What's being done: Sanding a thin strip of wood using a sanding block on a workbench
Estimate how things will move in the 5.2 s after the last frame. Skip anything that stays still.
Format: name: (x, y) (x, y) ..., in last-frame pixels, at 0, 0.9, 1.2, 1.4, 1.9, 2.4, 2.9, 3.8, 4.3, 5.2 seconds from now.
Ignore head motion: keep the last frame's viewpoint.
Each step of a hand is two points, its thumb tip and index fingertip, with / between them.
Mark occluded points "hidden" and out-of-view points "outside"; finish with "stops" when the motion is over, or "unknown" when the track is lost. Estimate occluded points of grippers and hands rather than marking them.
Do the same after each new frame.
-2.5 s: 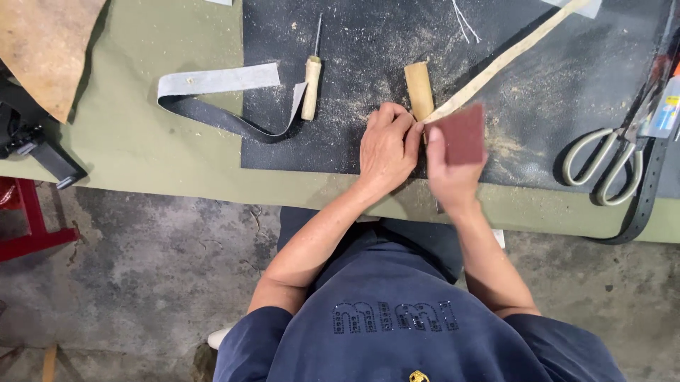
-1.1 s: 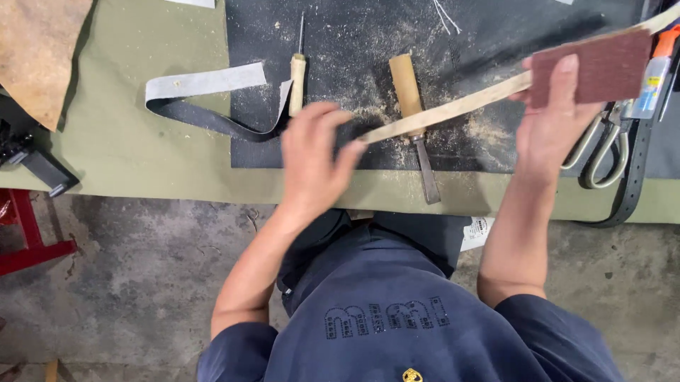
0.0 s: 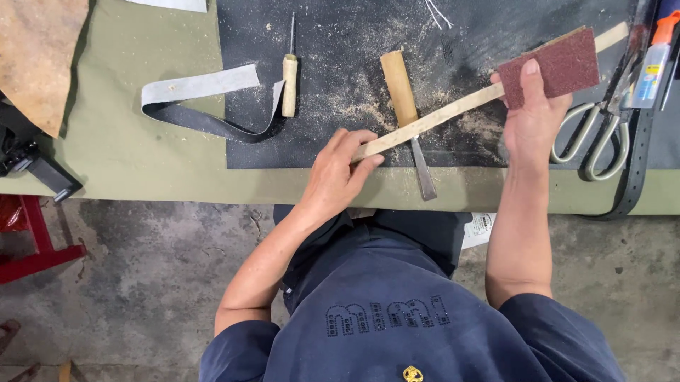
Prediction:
long thin pale strip: (489, 93) (494, 77) (491, 61) (482, 56) (511, 82) (508, 72) (501, 84) (469, 68) (416, 74) (451, 70)
reddish-brown sanding block: (548, 69) (548, 71) (457, 131) (452, 130) (567, 73) (493, 111) (557, 73) (549, 101) (573, 86) (484, 119)
left hand: (379, 156)/(376, 141) (377, 151)/(382, 166) (397, 138)/(402, 151) (398, 140)/(401, 149) (404, 160)/(406, 168) (403, 149)/(406, 163) (381, 156)/(386, 172) (383, 149)/(390, 164) (345, 162)/(356, 169) (382, 152)/(388, 171)
right hand: (532, 60)/(534, 62) (531, 62)/(540, 52) (427, 126)/(427, 128) (412, 132)/(418, 127) (533, 57)/(551, 57) (458, 113)/(476, 95) (526, 65)/(547, 53) (512, 86)/(523, 72) (542, 69)/(560, 70) (451, 121)/(437, 114)

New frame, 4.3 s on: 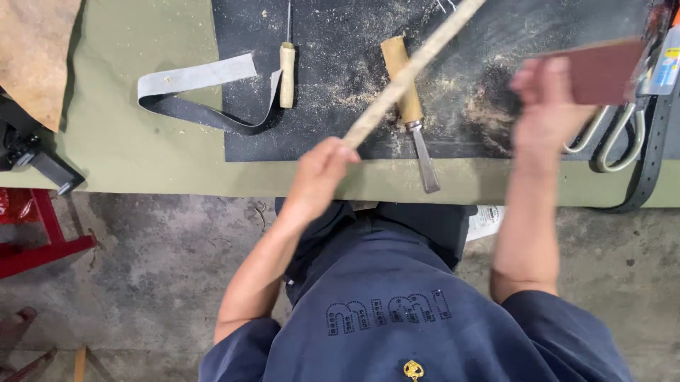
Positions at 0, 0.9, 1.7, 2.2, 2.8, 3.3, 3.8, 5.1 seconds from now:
long thin pale strip: (421, 59) (458, 56) (479, 60) (529, 55) (486, 104) (502, 65) (436, 110) (420, 97)
reddish-brown sanding block: (590, 72) (492, 108) (565, 82) (486, 96) (568, 72) (511, 88) (547, 74) (477, 82)
left hand: (346, 152)/(358, 159) (384, 142)/(390, 162) (388, 152)/(392, 169) (398, 151)/(404, 162) (372, 170)/(349, 177) (395, 138)/(384, 152) (385, 144)/(385, 147) (388, 109)/(389, 95)
right hand: (557, 54)/(576, 55) (456, 110)/(442, 102) (538, 69)/(537, 60) (450, 96)/(472, 83) (528, 70)/(570, 49) (468, 87)/(465, 68) (520, 69)/(530, 59) (449, 86)/(458, 73)

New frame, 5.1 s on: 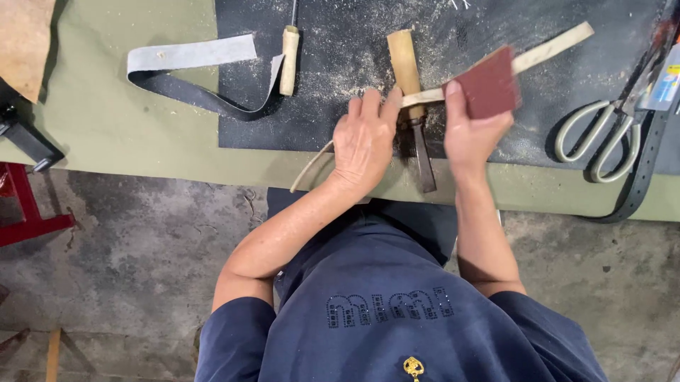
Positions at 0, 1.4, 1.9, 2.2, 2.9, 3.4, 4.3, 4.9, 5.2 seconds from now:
long thin pale strip: (425, 97) (428, 117) (406, 127) (408, 127) (394, 120) (385, 135) (404, 115) (406, 124) (413, 123)
reddish-brown sanding block: (483, 85) (510, 76) (554, 64) (506, 87) (463, 114) (570, 49) (493, 107) (552, 90) (471, 107)
left hand: (392, 106)/(394, 92) (415, 135)/(408, 155) (357, 149)/(356, 156) (405, 139)/(398, 154) (383, 133)/(383, 151) (370, 150)/(372, 166) (385, 133)/(396, 146) (393, 139)/(403, 150) (405, 133)/(413, 141)
right hand: (455, 87)/(465, 75) (477, 71)/(488, 68) (520, 58)/(527, 60) (472, 80)/(480, 72) (414, 124)/(427, 110) (535, 42)/(545, 41) (452, 103)/(465, 98) (526, 73)/(525, 65) (424, 109)/(442, 100)

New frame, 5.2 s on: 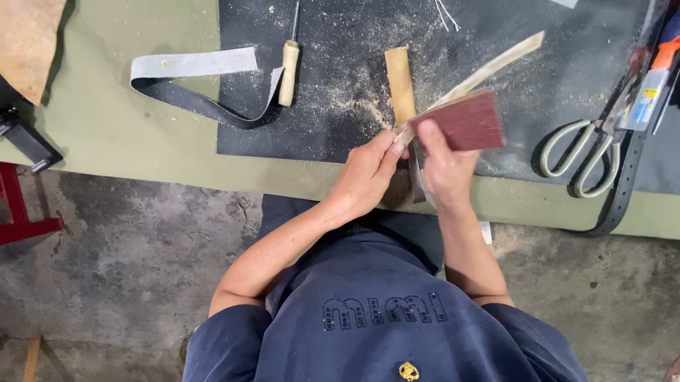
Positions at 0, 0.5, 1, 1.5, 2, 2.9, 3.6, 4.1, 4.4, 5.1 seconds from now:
long thin pale strip: (405, 135) (395, 136) (398, 104) (395, 100) (393, 100) (361, 144) (364, 148) (363, 149) (361, 149) (436, 97)
reddish-brown sanding block: (460, 122) (454, 124) (443, 96) (430, 96) (443, 96) (495, 95) (488, 93) (479, 121) (483, 90) (474, 120)
left hand: (398, 144)/(405, 152) (387, 146)/(395, 158) (400, 101)/(403, 116) (397, 98)/(392, 118) (396, 102)/(394, 115) (435, 106)/(427, 125) (430, 102)/(423, 122) (430, 100)/(415, 126) (426, 101)/(410, 122) (431, 100)/(423, 121)
right hand: (415, 122)/(432, 114) (423, 119)/(423, 115) (413, 99)/(416, 91) (403, 93)/(412, 78) (414, 96)/(423, 83) (471, 89)/(465, 94) (465, 83)/(466, 85) (452, 110)/(458, 114) (457, 82)/(461, 89) (450, 108)/(453, 110)

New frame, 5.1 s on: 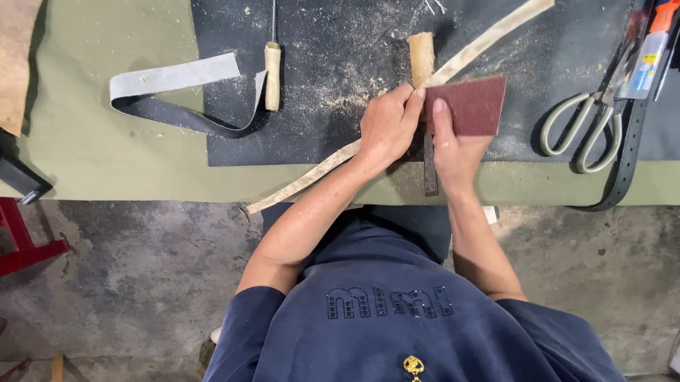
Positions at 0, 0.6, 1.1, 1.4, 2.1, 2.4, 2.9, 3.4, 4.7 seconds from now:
long thin pale strip: (425, 87) (354, 149) (353, 148) (353, 149) (428, 87) (406, 112) (378, 118) (326, 173) (328, 176)
reddish-brown sanding block: (466, 107) (471, 75) (473, 66) (470, 83) (484, 115) (466, 112) (460, 110) (439, 112) (418, 100)
left hand: (420, 90)/(414, 113) (419, 94)/(413, 114) (418, 92)/(406, 115) (419, 93)/(412, 115) (420, 93)/(416, 116) (392, 113)/(405, 112) (369, 122)/(377, 119) (385, 113)/(380, 126) (385, 118)/(379, 127)
right hand: (441, 97)/(444, 99) (442, 81)/(450, 73) (446, 64)/(447, 76) (446, 82)/(450, 75) (465, 107)/(471, 104) (437, 103)/(429, 134) (436, 102)/(440, 114) (412, 114)/(417, 121) (395, 104)/(396, 96)

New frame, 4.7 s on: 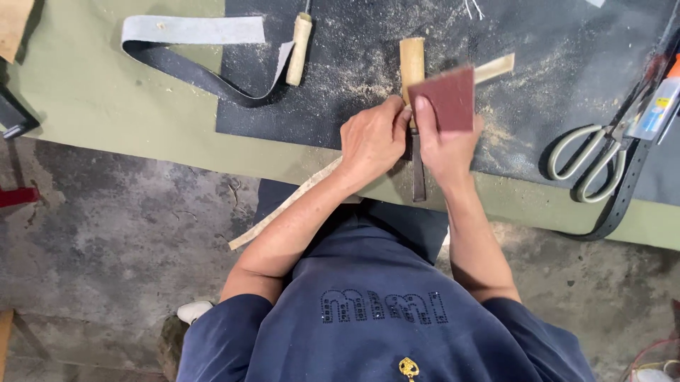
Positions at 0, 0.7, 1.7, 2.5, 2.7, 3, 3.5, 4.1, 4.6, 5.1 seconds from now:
long thin pale strip: (338, 162) (338, 161) (336, 169) (404, 125) (411, 124) (383, 140) (478, 78) (389, 122) (403, 128) (400, 125)
reddish-brown sanding block: (443, 101) (463, 121) (471, 124) (532, 104) (461, 120) (619, 80) (462, 114) (627, 60) (536, 59) (453, 109)
left hand: (407, 113)/(398, 121) (408, 114)/(400, 119) (411, 115)/(406, 127) (396, 130)/(387, 148) (409, 130)/(403, 140) (374, 149)/(374, 160) (414, 128)/(414, 137) (376, 132)/(374, 151) (393, 134)/(396, 152) (393, 132)/(395, 147)
right hand: (420, 100)/(422, 92) (432, 116)/(443, 105) (444, 114)/(451, 107) (505, 90)/(506, 73) (426, 116)/(453, 101) (599, 61)/(613, 56) (434, 122)/(453, 102) (604, 37)/(623, 28) (506, 52)/(522, 37) (424, 113)/(443, 89)

